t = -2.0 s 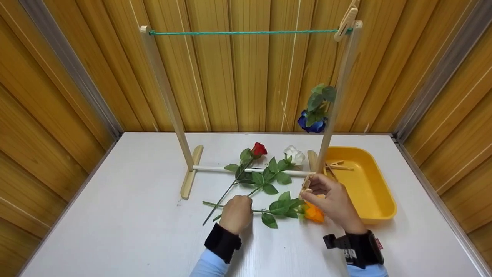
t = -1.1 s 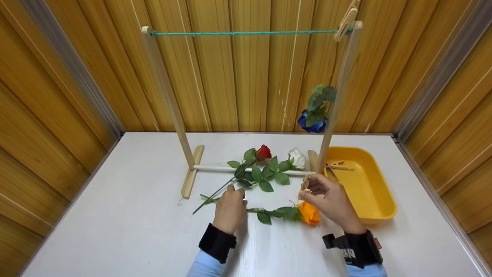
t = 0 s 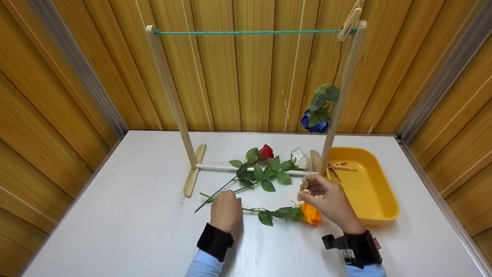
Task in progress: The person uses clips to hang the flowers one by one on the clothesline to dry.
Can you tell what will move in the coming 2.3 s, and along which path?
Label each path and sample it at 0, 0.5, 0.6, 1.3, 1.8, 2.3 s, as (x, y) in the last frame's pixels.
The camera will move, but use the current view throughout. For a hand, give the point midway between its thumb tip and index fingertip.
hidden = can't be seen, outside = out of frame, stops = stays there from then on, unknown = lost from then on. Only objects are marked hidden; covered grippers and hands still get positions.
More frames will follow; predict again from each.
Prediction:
orange rose: (277, 213) (272, 207) (269, 204) (264, 196) (263, 192) (262, 188)
beige clothespin: (304, 185) (305, 185) (304, 185) (306, 184) (308, 174) (313, 144)
left hand: (240, 204) (236, 193) (235, 190) (234, 176) (237, 164) (252, 145)
right hand: (305, 194) (305, 193) (305, 193) (306, 192) (308, 184) (313, 152)

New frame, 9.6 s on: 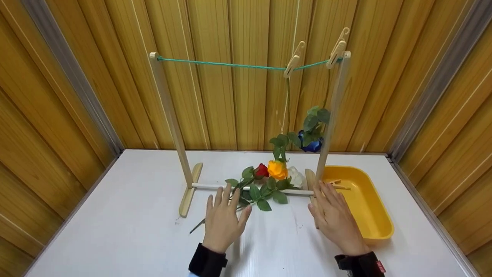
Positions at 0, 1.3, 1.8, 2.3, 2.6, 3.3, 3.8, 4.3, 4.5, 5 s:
pale pink clothespin: hidden (328, 191) (328, 191) (330, 191) (328, 188) (328, 188) (326, 183) (305, 193) (297, 200) (285, 210)
left hand: (248, 200) (273, 210) (299, 212) (319, 224) (327, 232) (317, 229) (296, 220) (280, 210) (278, 208) (281, 213)
right hand: (316, 196) (335, 195) (344, 190) (336, 195) (334, 198) (334, 198) (335, 185) (316, 193) (309, 200) (295, 206)

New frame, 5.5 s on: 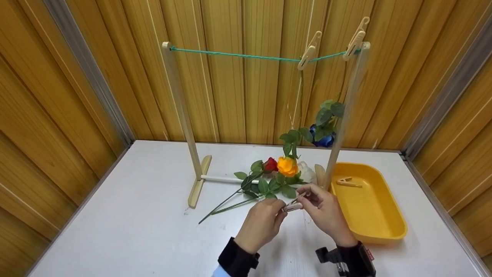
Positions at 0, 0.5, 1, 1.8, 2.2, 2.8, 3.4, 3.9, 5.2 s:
red rose: (247, 182) (247, 182) (247, 182) (246, 182) (246, 181) (238, 177) (248, 187) (266, 191) (282, 213)
pale pink clothespin: (293, 205) (295, 200) (302, 197) (307, 196) (307, 196) (309, 195) (313, 193) (316, 192) (310, 194)
left hand: (290, 215) (287, 215) (270, 211) (238, 205) (237, 203) (227, 194) (229, 195) (247, 201) (266, 224)
right hand: (301, 198) (296, 200) (303, 200) (309, 198) (310, 198) (311, 198) (314, 196) (318, 195) (311, 198)

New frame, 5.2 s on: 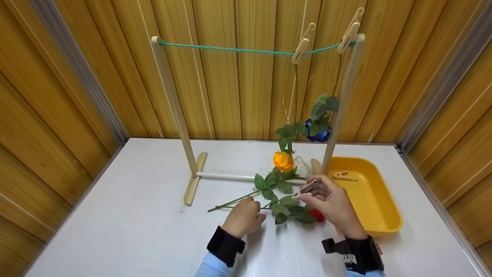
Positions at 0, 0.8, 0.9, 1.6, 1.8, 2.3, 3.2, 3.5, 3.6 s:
red rose: (278, 209) (276, 214) (276, 213) (276, 214) (275, 212) (269, 205) (264, 194) (260, 182) (261, 178)
pale pink clothespin: (306, 189) (301, 194) (301, 194) (303, 192) (303, 192) (301, 192) (295, 166) (292, 143) (290, 137)
left hand: (262, 221) (255, 215) (254, 215) (255, 211) (255, 205) (254, 186) (253, 169) (256, 156) (257, 153)
right hand: (307, 194) (305, 195) (305, 195) (305, 192) (305, 193) (304, 192) (300, 167) (296, 146) (296, 140)

